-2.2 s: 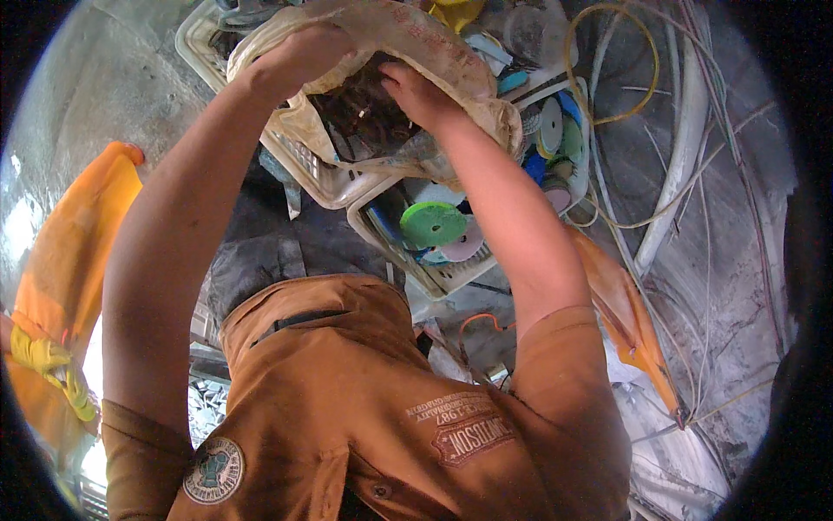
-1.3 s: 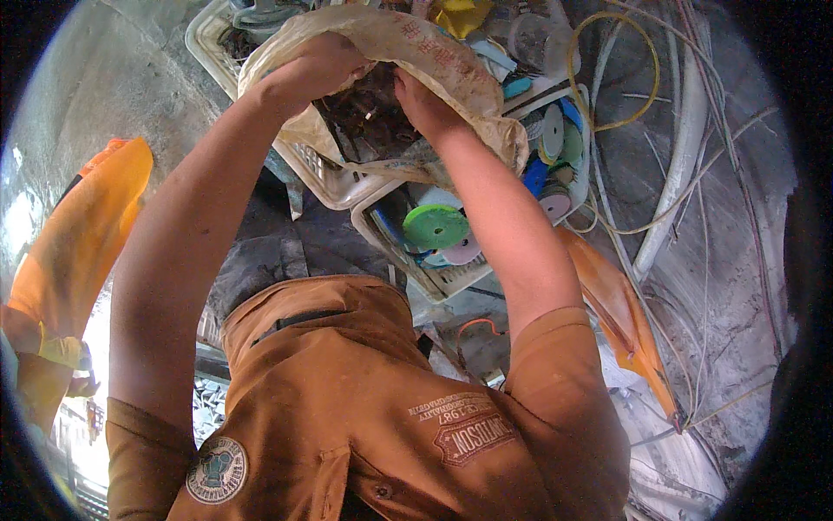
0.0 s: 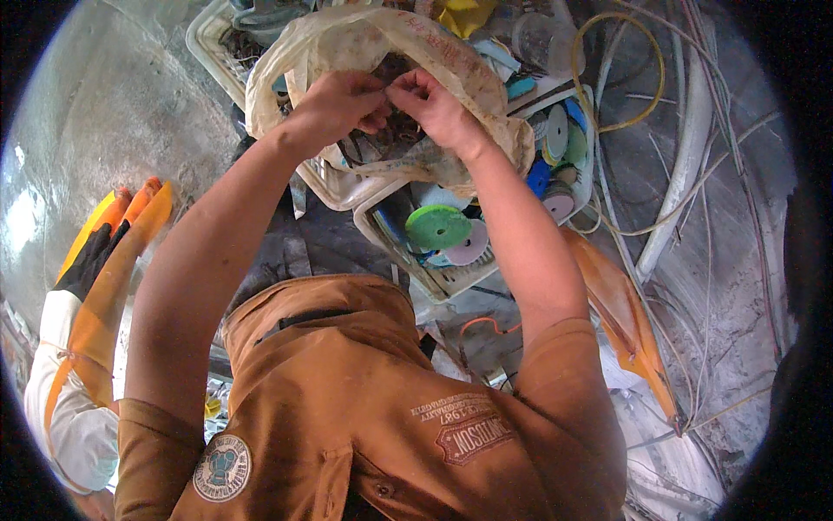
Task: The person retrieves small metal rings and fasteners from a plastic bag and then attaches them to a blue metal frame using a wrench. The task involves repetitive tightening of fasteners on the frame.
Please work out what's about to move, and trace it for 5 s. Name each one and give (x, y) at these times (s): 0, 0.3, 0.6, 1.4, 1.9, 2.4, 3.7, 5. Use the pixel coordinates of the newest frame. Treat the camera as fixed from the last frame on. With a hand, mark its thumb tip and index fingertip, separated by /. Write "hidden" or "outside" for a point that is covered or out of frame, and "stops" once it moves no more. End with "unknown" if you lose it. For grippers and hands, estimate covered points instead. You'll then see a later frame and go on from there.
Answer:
small metal nut: (387, 89) (386, 88) (383, 90) (388, 107) (392, 105) hidden hidden hidden
left hand: (382, 94)/(388, 98) (382, 88)/(386, 89) (380, 93)/(383, 97) (390, 109)/(395, 114) (384, 111)/(382, 102) (360, 19)/(361, 30) (379, 11)/(364, 42) (383, 6)/(373, 33)
right hand: (388, 92)/(388, 93) (423, 78)/(410, 79) (434, 85)/(413, 65) (398, 107)/(396, 95) (394, 113)/(397, 94) (387, 71)/(389, 37) (403, 99)/(402, 83) (407, 109)/(410, 92)

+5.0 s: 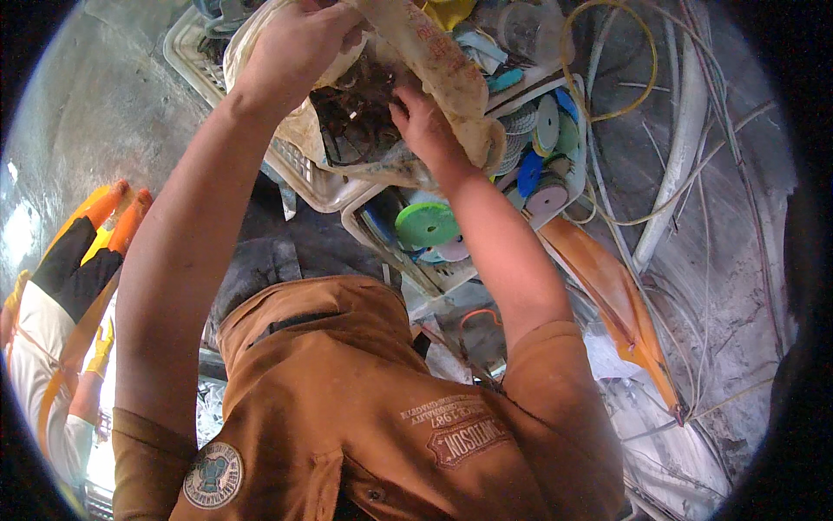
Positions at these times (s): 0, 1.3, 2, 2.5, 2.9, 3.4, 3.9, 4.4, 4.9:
beige plastic bag of metal parts: (367, 86) (366, 87) (371, 87) (376, 86) (371, 88) (368, 90) (369, 88) (384, 96) (370, 88)
left hand: (356, 4)/(348, 32) (351, 16)/(343, 37) (360, 9)/(341, 24) (347, 27)/(347, 32) (355, 10)/(352, 21) (339, 12)/(339, 23) (326, 26)/(324, 39) (408, 24)/(414, 12) outside
right hand: (392, 107)/(394, 89) (392, 98)/(389, 78) (349, 90)/(360, 63) (387, 106)/(394, 88) (369, 87)/(380, 67) (378, 98)/(386, 72) (351, 86)/(361, 57) (372, 70)/(382, 51) (378, 73)/(390, 57)

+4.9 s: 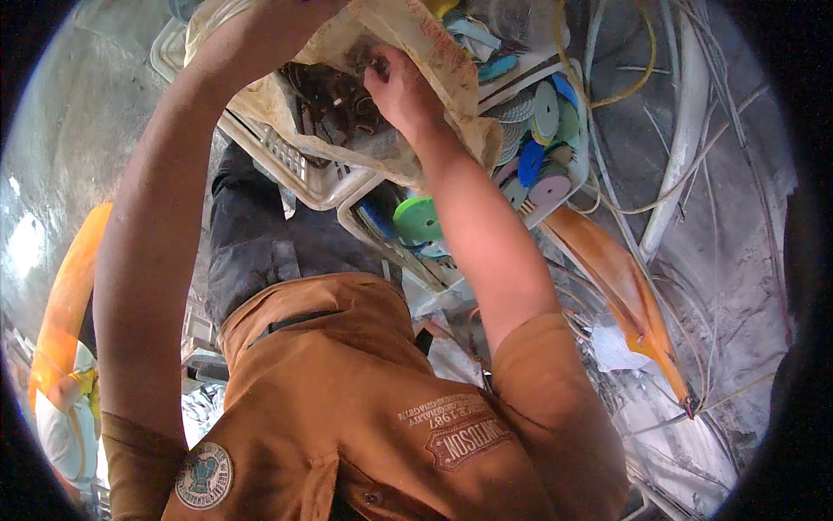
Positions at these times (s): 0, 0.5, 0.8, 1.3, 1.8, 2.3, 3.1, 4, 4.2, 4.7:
beige plastic bag of metal parts: (351, 81) (358, 82) (343, 85) (339, 94) (375, 89) (379, 87) (379, 83) (374, 78) stops
left hand: outside (328, 60)/(326, 53) (298, 60)/(298, 53) (246, 116)/(253, 99) (251, 86)/(267, 65) (325, 53)/(322, 42) (324, 32)/(326, 27) (329, 44)/(327, 37) (337, 73)/(337, 65) (340, 149)/(350, 142)
right hand: (368, 67)/(379, 50) (454, 3)/outside (357, 63)/(364, 36) (400, 92)/(404, 59) (481, 136)/(476, 114) (415, 86)/(425, 61) (407, 17)/outside (400, 9)/outside (400, 61)/(407, 34) (392, 106)/(392, 93)

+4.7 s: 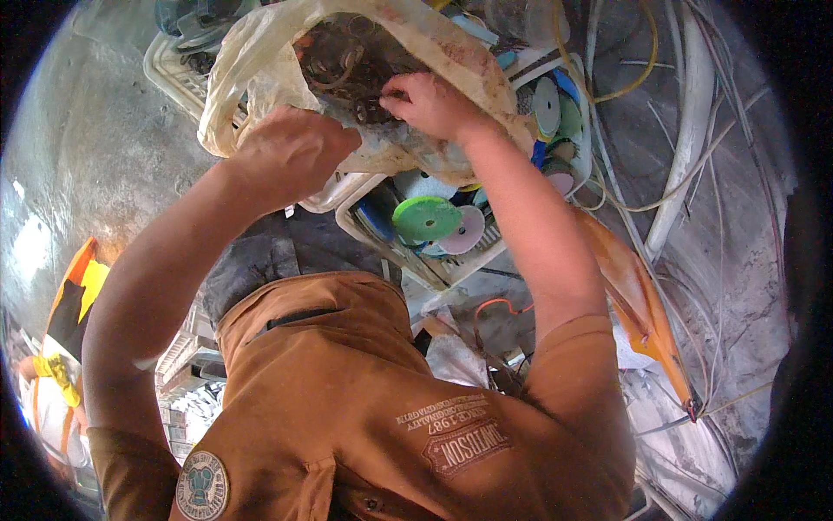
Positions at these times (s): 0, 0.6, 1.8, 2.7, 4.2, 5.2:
left hand: (332, 152)/(342, 145) (340, 180)/(341, 172) (291, 148)/(291, 137) (285, 137)/(285, 128) (335, 215)/(333, 204) (342, 159)/(350, 161)
right hand: (388, 106)/(387, 93) (372, 129)/(373, 108) (369, 84)/(381, 55) (392, 81)/(391, 59) (376, 81)/(381, 54) (384, 136)/(379, 134)

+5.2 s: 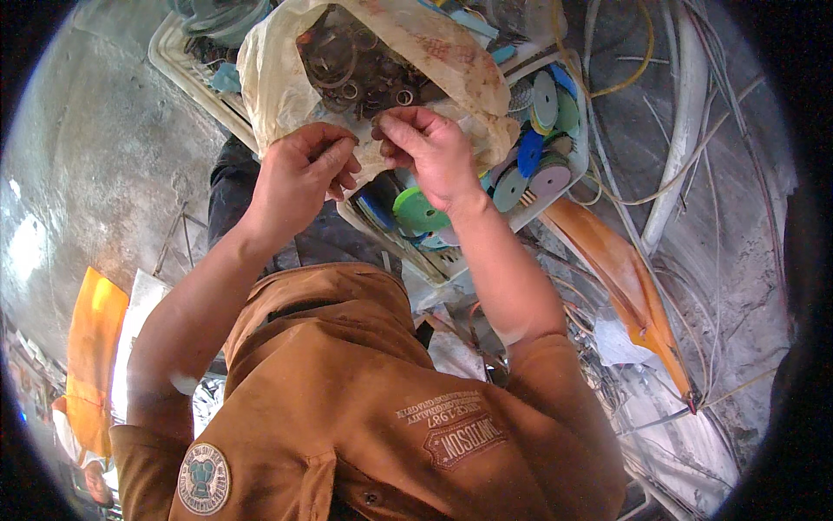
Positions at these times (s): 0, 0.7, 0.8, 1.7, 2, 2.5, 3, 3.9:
beige plastic bag of metal parts: (371, 78) (371, 78) (371, 78) (356, 86) (366, 80) (362, 77) stops
small metal ring: (376, 122) (375, 99) hidden hidden hidden hidden hidden hidden
left hand: (347, 143)/(354, 146) (347, 151)/(347, 156) (345, 152)/(344, 156) (301, 44)/(307, 44) outside outside outside (352, 8)/(372, 0)
right hand: (389, 122)/(383, 121) (387, 105)/(375, 101) (377, 92)/(374, 84) (364, 62)/(374, 37) (369, 56)/(371, 33) (376, 52)/(379, 40) (354, 46)/(358, 25) (381, 59)/(385, 46)

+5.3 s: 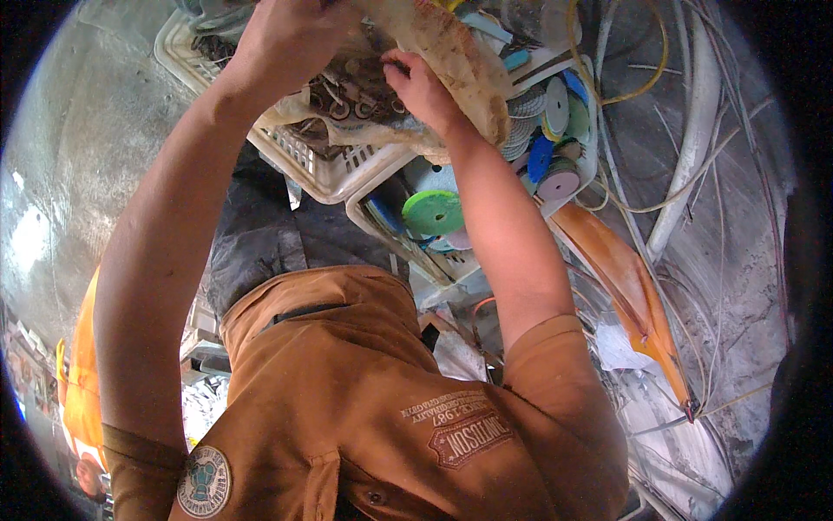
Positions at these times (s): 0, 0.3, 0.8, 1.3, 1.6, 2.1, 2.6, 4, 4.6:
beige plastic bag of metal parts: (375, 78) (376, 77) (377, 80) (371, 88) (376, 79) (386, 85) (514, 314) hidden hidden
left hand: (366, 13)/(383, 5) (359, 18)/(379, 10) (312, 96)/(304, 96) (251, 136)/(248, 130) (253, 93)/(259, 95) (275, 100)/(283, 104) unknown
right hand: (389, 68)/(391, 58) (395, 63)/(400, 52) (395, 132)/(392, 113) (466, 183)/(482, 170) (465, 152)/(462, 145) (457, 153)/(453, 139) (676, 340)/(658, 307) (244, 88)/(266, 93) (112, 83)/(134, 66)

